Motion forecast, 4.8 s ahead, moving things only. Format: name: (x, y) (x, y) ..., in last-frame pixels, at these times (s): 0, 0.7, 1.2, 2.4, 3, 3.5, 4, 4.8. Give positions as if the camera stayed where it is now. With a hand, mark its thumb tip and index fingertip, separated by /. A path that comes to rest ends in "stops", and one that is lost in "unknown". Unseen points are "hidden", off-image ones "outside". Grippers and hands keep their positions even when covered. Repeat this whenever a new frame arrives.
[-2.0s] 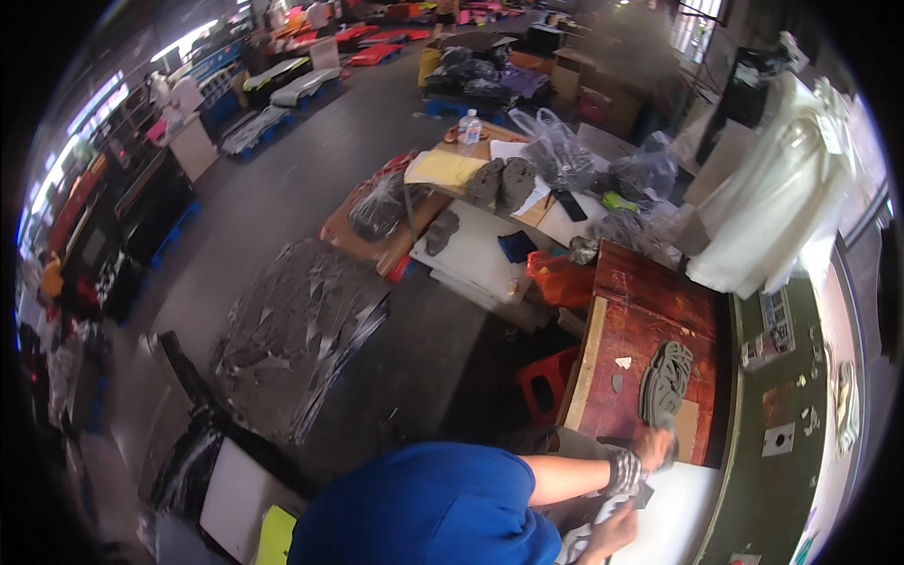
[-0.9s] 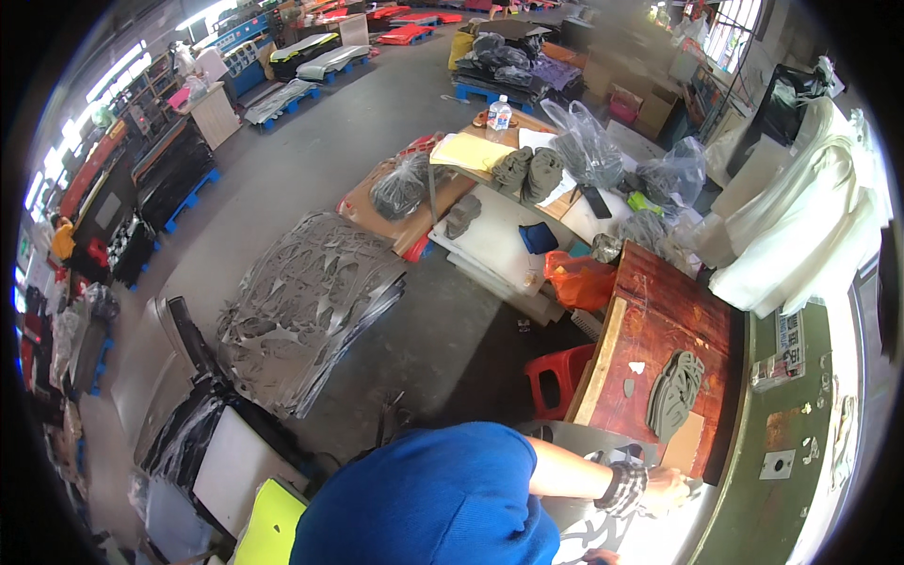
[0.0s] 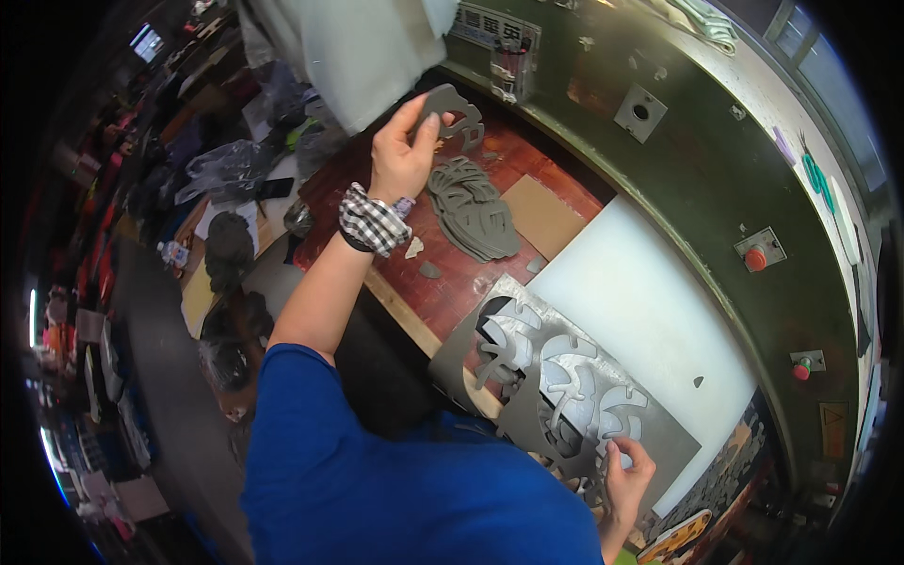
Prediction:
grey die-cut shoe upper piece: (455, 117) (469, 202) (453, 189) (396, 254) hidden hidden hidden hidden
grey sheet with cut-out holes: (565, 391) (566, 390) (566, 400) (346, 388) (292, 528) (328, 540) stops
left hand: (435, 124)/(444, 104) (508, 268)/(523, 249) (498, 261)/(504, 242) (205, 425)/(206, 411) outside (416, 560)/(422, 554) outside/(382, 563) outside
right hand: (611, 445)/(617, 442) (620, 458)/(622, 459) (643, 502)/(642, 503) (493, 426)/(491, 429) (328, 547)/(329, 545) outside outside outside

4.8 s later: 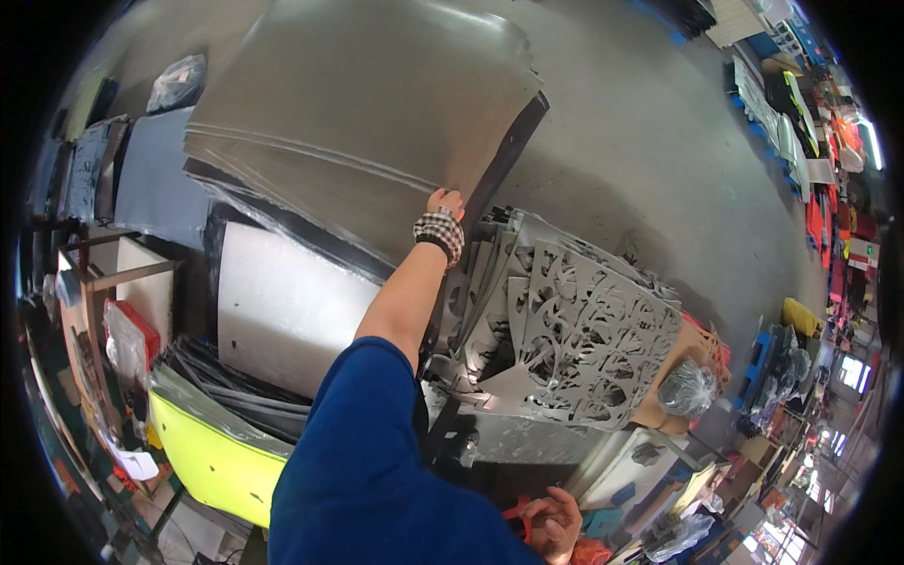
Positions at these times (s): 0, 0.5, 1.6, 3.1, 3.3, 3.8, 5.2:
plain glossy grey sheet: (360, 92) (350, 63) (341, 84) (309, 70) (295, 69) (263, 93) (498, 533)
left hand: (453, 190)/(447, 190) (440, 115)/(452, 121) (429, 177)/(435, 189) (435, 159)/(420, 132) (434, 159)/(420, 132) (421, 148)/(409, 129) (379, 466)/(388, 464)
right hand: (546, 520)/(547, 487) (539, 504)/(542, 474) (567, 420)/(567, 404) (503, 60)/(515, 70) (467, 72)/(479, 78) (384, 122)/(386, 125) (537, 506)/(526, 503)

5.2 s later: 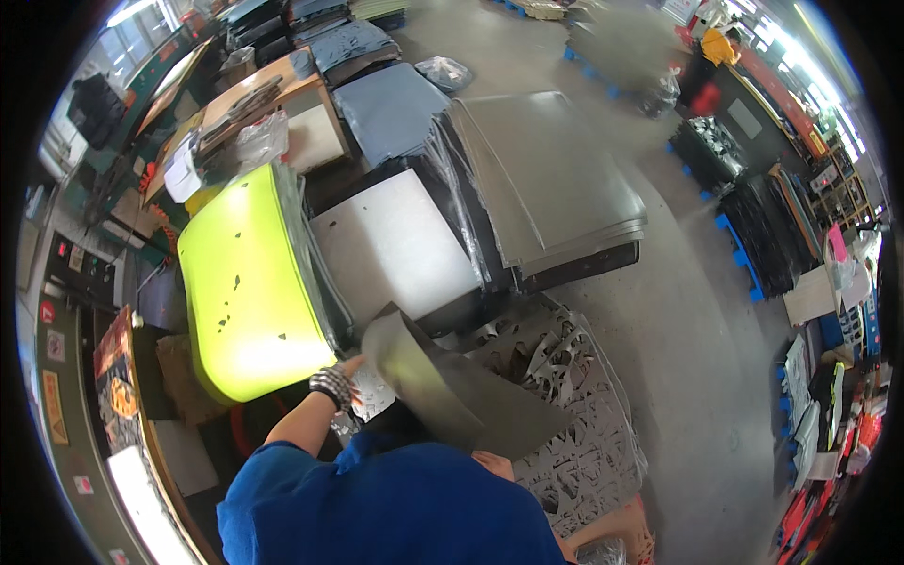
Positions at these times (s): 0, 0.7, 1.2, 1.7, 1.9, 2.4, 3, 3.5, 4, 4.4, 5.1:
plain glossy grey sheet: (459, 395) (385, 446) (360, 424) (360, 426) (337, 434) (162, 473) (201, 550) (190, 523) (204, 537) (176, 530) (162, 537)
left hand: (360, 355)/(353, 376) (350, 389)/(345, 399) (380, 467)/(382, 460) (379, 479)/(379, 465) (342, 492)/(339, 465) (211, 526)/(191, 512) outside outside outside (200, 554)/(190, 561) (128, 440)/(119, 438)
right hand: (463, 471)/(458, 457) (407, 527)/(397, 521) (419, 509)/(398, 492) (441, 366)/(430, 380) (421, 379)/(418, 394) (147, 449)/(157, 425) (163, 482)/(165, 477) (170, 423)/(184, 418) (122, 505)/(104, 488) (154, 402)/(139, 372) (160, 412)/(138, 384)

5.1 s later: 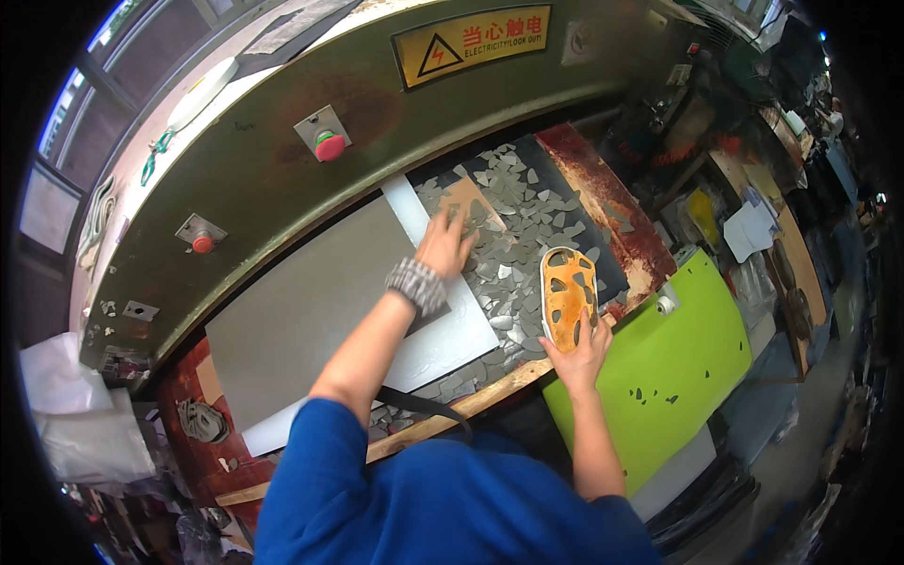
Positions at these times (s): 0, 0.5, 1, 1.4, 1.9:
orange shoe-shaped cutting die: (568, 297) (570, 298) (608, 265) (615, 221) (606, 216)
heap of small grey offcuts: (516, 254) (522, 255) (524, 255) (528, 266) (505, 271)
left hand: (467, 239)/(458, 209) (505, 254)/(478, 230) (503, 188)/(496, 165) (541, 242)/(545, 216) (478, 216)/(477, 203)
right hand: (544, 341)/(586, 308) (547, 345)/(586, 313) (601, 302)/(621, 288) (603, 251)/(633, 230) (525, 241)/(538, 219)

